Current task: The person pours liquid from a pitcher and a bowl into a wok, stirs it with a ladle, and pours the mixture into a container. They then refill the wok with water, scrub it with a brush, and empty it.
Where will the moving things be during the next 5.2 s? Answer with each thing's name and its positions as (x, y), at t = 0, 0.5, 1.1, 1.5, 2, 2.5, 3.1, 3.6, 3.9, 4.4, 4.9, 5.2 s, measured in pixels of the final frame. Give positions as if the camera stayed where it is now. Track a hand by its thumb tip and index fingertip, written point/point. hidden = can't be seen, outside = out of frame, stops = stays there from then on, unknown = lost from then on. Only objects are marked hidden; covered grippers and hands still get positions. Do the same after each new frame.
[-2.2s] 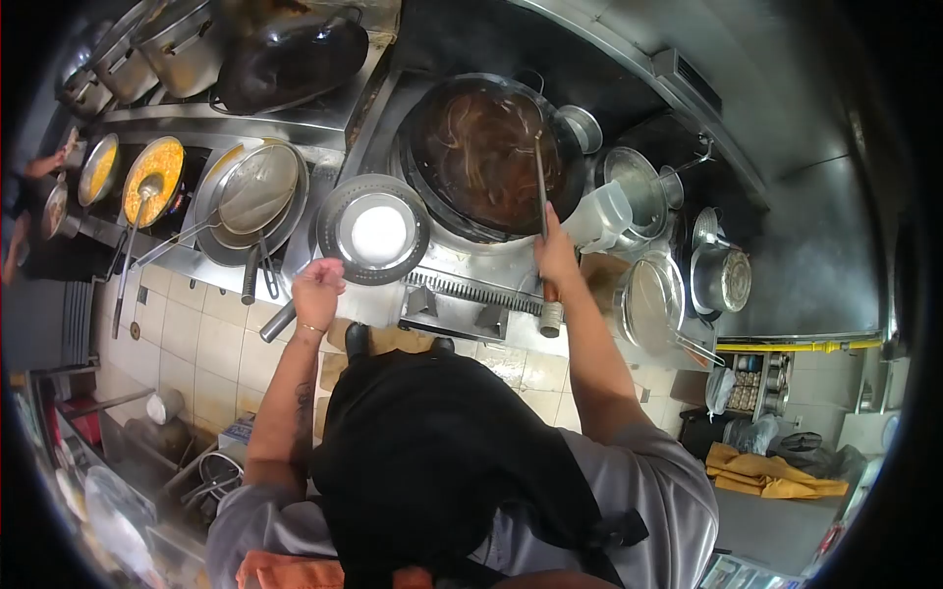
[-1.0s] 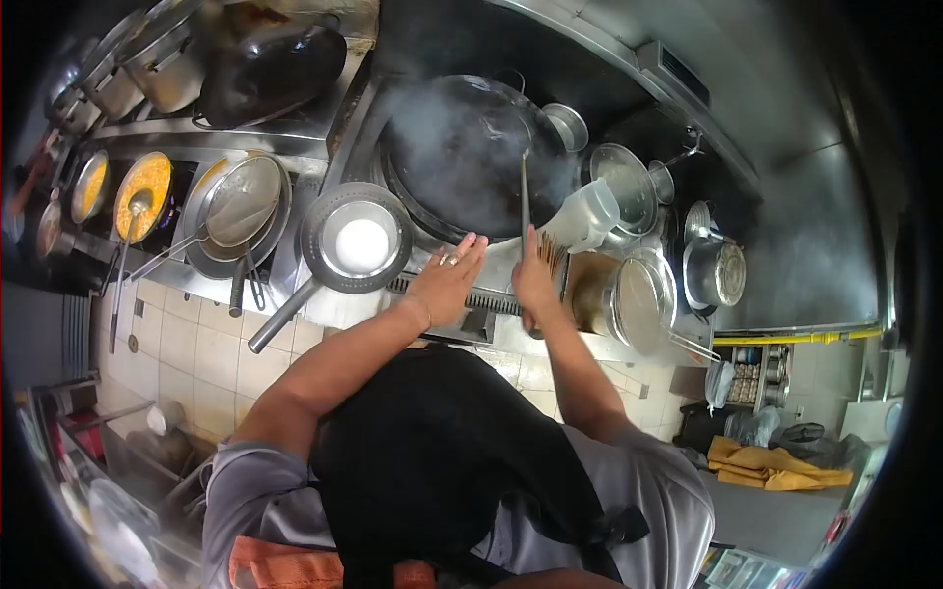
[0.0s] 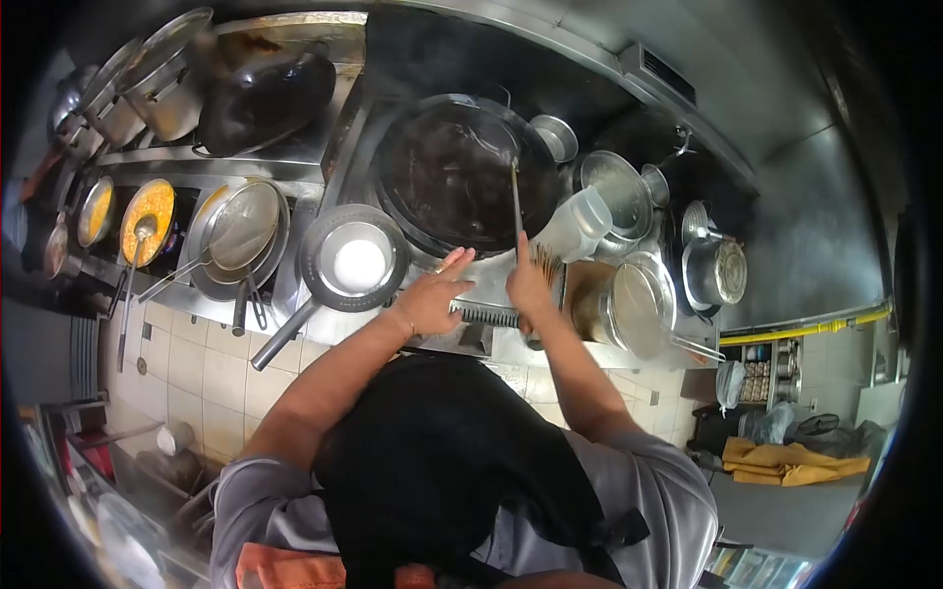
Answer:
long-handled metal ladle: (517, 209) (514, 208) (519, 220) (514, 201) (505, 207) (477, 228) (494, 273) stops
steel bowl of white slurry: (357, 258) (357, 258) (357, 258) (357, 258) (355, 260) (356, 257) (383, 303) (557, 506) (619, 551) (641, 555) (629, 558) (624, 554)
left hand: (455, 309)/(471, 281) (456, 308)/(472, 284) (461, 311)/(475, 285) (466, 307)/(477, 283) (333, 294)/(337, 299) (338, 278)/(341, 282) (345, 294)/(340, 300) (552, 476)/(543, 479) (625, 523)/(617, 522) (645, 533)/(644, 531) (639, 540)/(636, 536) (635, 536)/(631, 531)
right hand: (508, 263)/(516, 232) (514, 261)/(524, 226) (510, 277)/(523, 238) (525, 247)/(525, 215) (522, 243)/(513, 222) (504, 252)/(498, 234) (548, 310)/(566, 289) (512, 587)/(520, 581) (400, 578)/(398, 575) (315, 520)/(317, 518) (315, 468)/(314, 464) (308, 514)/(309, 514)

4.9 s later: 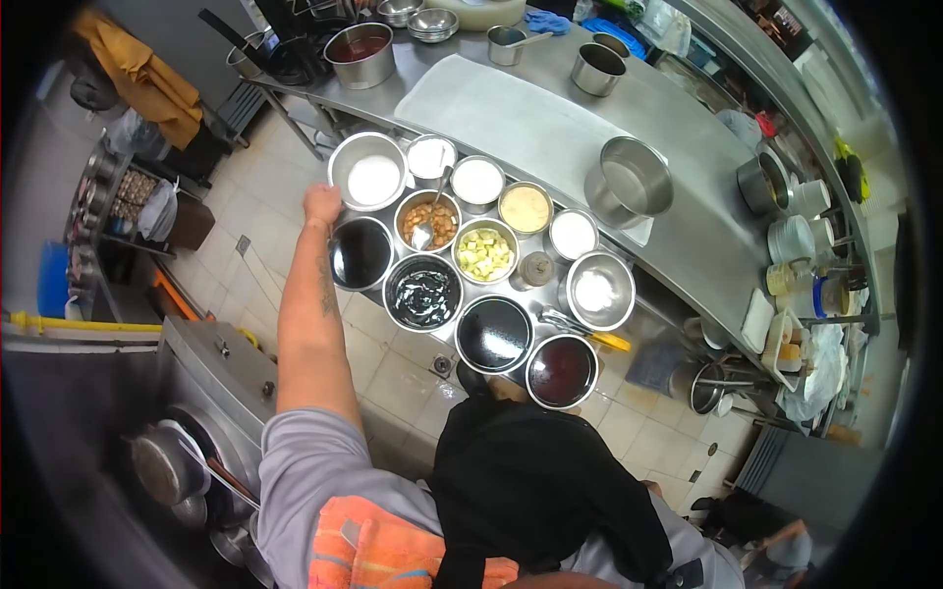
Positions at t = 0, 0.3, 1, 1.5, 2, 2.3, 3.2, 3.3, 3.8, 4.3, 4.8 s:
steel bowl of white slurry: (367, 171) (372, 186) (380, 322) hidden hidden hidden hidden hidden hidden hidden hidden
large perforated steel skimmer: outside outside outside outside outside outside outside outside (285, 587) outside outside
left hand: (337, 183)/(339, 188) (341, 191)/(343, 201) (489, 461)/(470, 453) outside outside outside outside outside outside outside outside
right hand: (632, 486)/(631, 487) (666, 451)/(664, 445) (596, 285)/(587, 290) outside outside outside outside outside outside outside outside

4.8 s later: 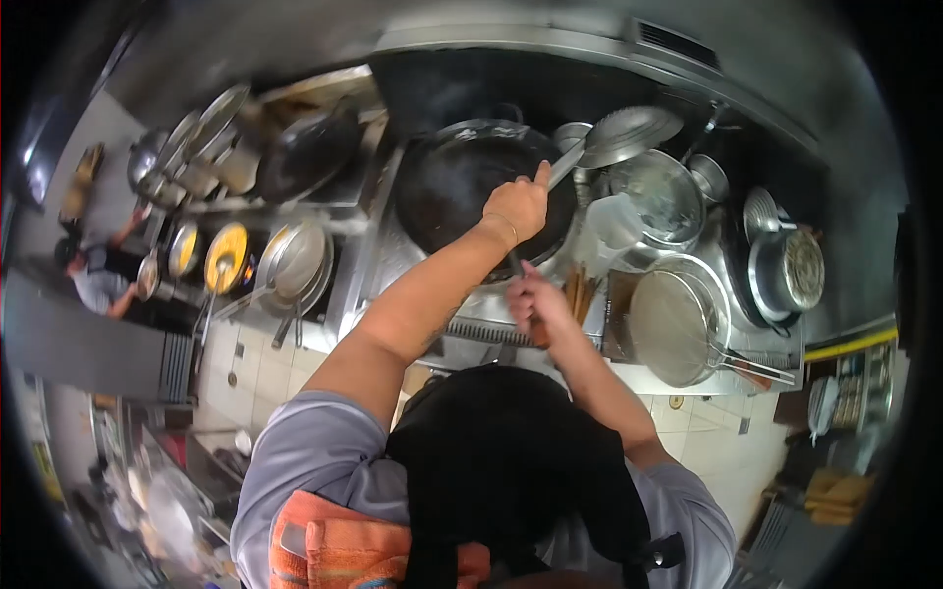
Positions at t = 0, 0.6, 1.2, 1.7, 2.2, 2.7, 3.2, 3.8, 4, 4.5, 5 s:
long-handled metal ladle: (514, 264) (480, 256) (466, 242) (489, 234) (493, 260) (502, 266) (541, 197) (512, 267) (518, 273) (585, 275) (649, 284)
large perforated steel skimmer: (622, 138) (344, 251) (379, 287) stops
left hand: (537, 195)/(537, 162) (323, 341)/(317, 321) (299, 342)/(298, 341) (194, 521)/(190, 499) (318, 310)/(329, 307) (443, 322)/(450, 275) stops
right hand: (518, 278)/(518, 260) (483, 268)/(487, 258) (469, 249)/(467, 246) (507, 253)/(510, 249) (496, 272)/(503, 260) (499, 289)/(513, 266) (554, 262)/(554, 221) (520, 296)/(524, 279) (530, 298)/(534, 283) (600, 313)/(601, 290) (631, 341)/(653, 305)

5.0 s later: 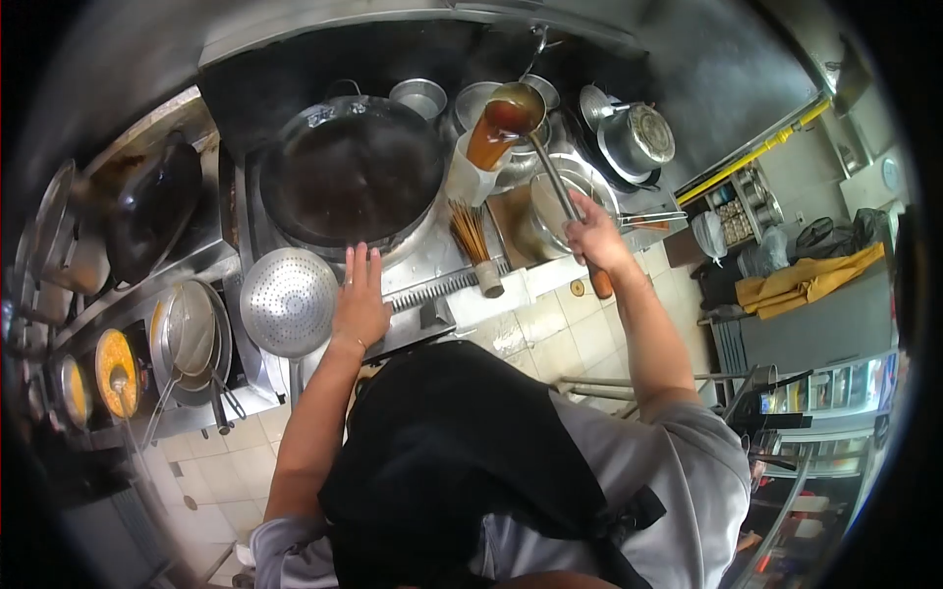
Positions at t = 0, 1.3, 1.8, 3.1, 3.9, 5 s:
long-handled metal ladle: (554, 178) (437, 223) (504, 189) (443, 190) (495, 195) (502, 190)
left hand: (386, 298)/(374, 247) (378, 298)/(368, 249) (382, 299)/(373, 250) (377, 297)/(371, 249) (380, 300)/(371, 250) (388, 261)/(377, 244)
right hand: (567, 224)/(566, 192) (472, 239)/(460, 225) (547, 209)/(529, 190) (471, 240)/(465, 201) (538, 213)/(525, 196) (526, 233)/(518, 202)

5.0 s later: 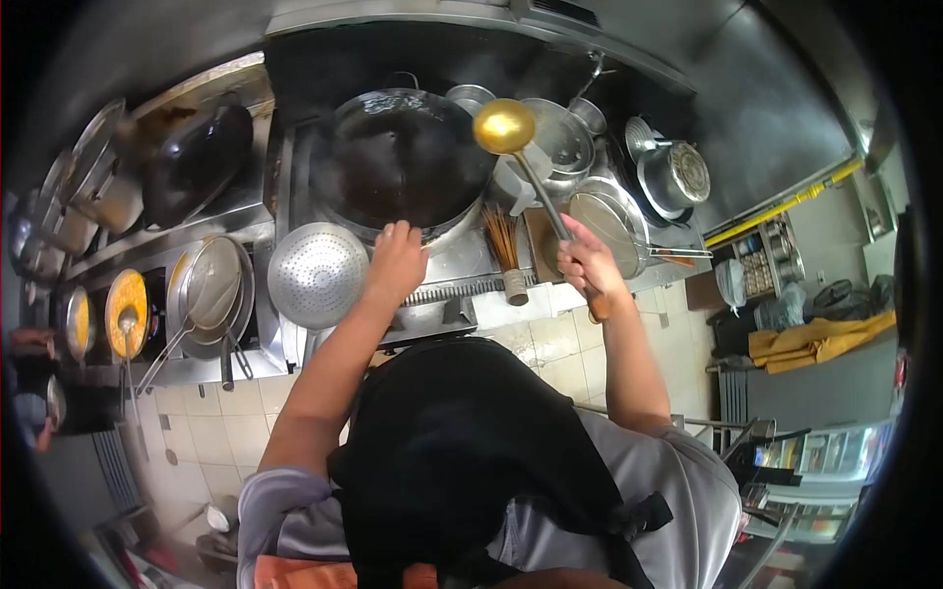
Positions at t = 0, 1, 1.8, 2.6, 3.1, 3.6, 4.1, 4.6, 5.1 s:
long-handled metal ladle: (545, 200) (492, 217) (591, 196) (513, 174) (477, 223) (533, 202) (598, 200) (579, 210) (510, 190)
left hand: (426, 249)/(418, 232) (421, 265)/(419, 226) (419, 274)/(420, 228) (415, 272)/(418, 228) (409, 269)/(415, 229) (415, 273)/(418, 228) stops
right hand: (562, 244)/(558, 214) (524, 232)/(516, 219) (602, 241)/(601, 210) (531, 223)/(532, 188) (503, 237)/(493, 225) (573, 220)/(558, 205) (603, 237)/(605, 207) (588, 270)/(600, 231) (525, 232)/(527, 193)

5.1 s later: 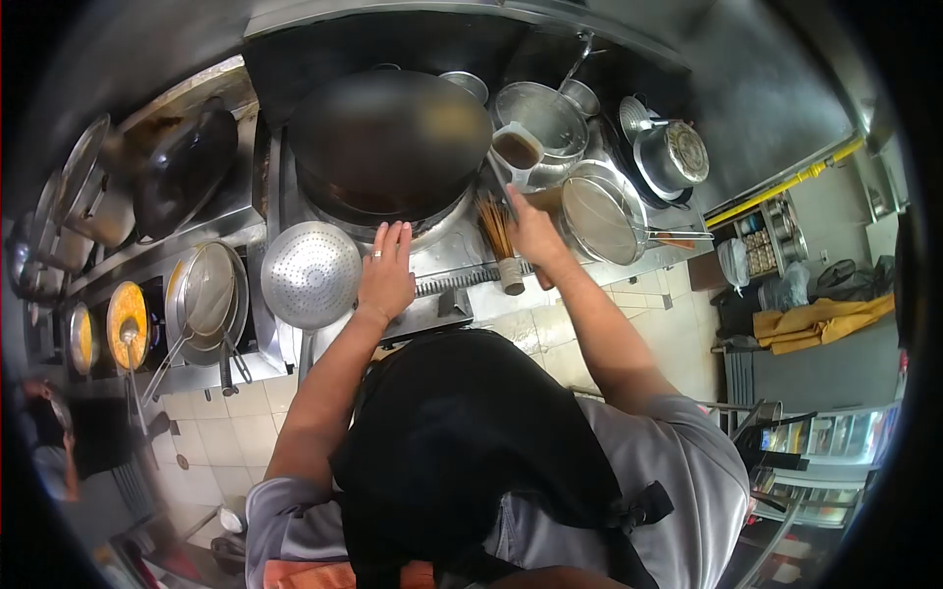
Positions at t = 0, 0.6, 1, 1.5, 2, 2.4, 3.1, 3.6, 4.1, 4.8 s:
long-handled metal ladle: (500, 178) (499, 203) (572, 182) (592, 187) (573, 197) (440, 196) (428, 209) stops
left hand: (408, 270)/(405, 223) (406, 270)/(404, 223) (406, 269)/(405, 223) (411, 270)/(408, 222) (409, 271)/(408, 222) (403, 269)/(409, 226) (417, 245)/(415, 218) (412, 246)/(409, 225) (510, 183)/(511, 160) (466, 220)/(470, 193)
right hand: (516, 221)/(516, 181) (542, 221)/(522, 206) (591, 225)/(581, 190) (599, 229)/(603, 196) (589, 235)/(584, 208) (467, 249)/(460, 211) (558, 102)/(560, 98) (538, 111)/(529, 121) (541, 108)/(535, 110) (555, 132)/(555, 126)

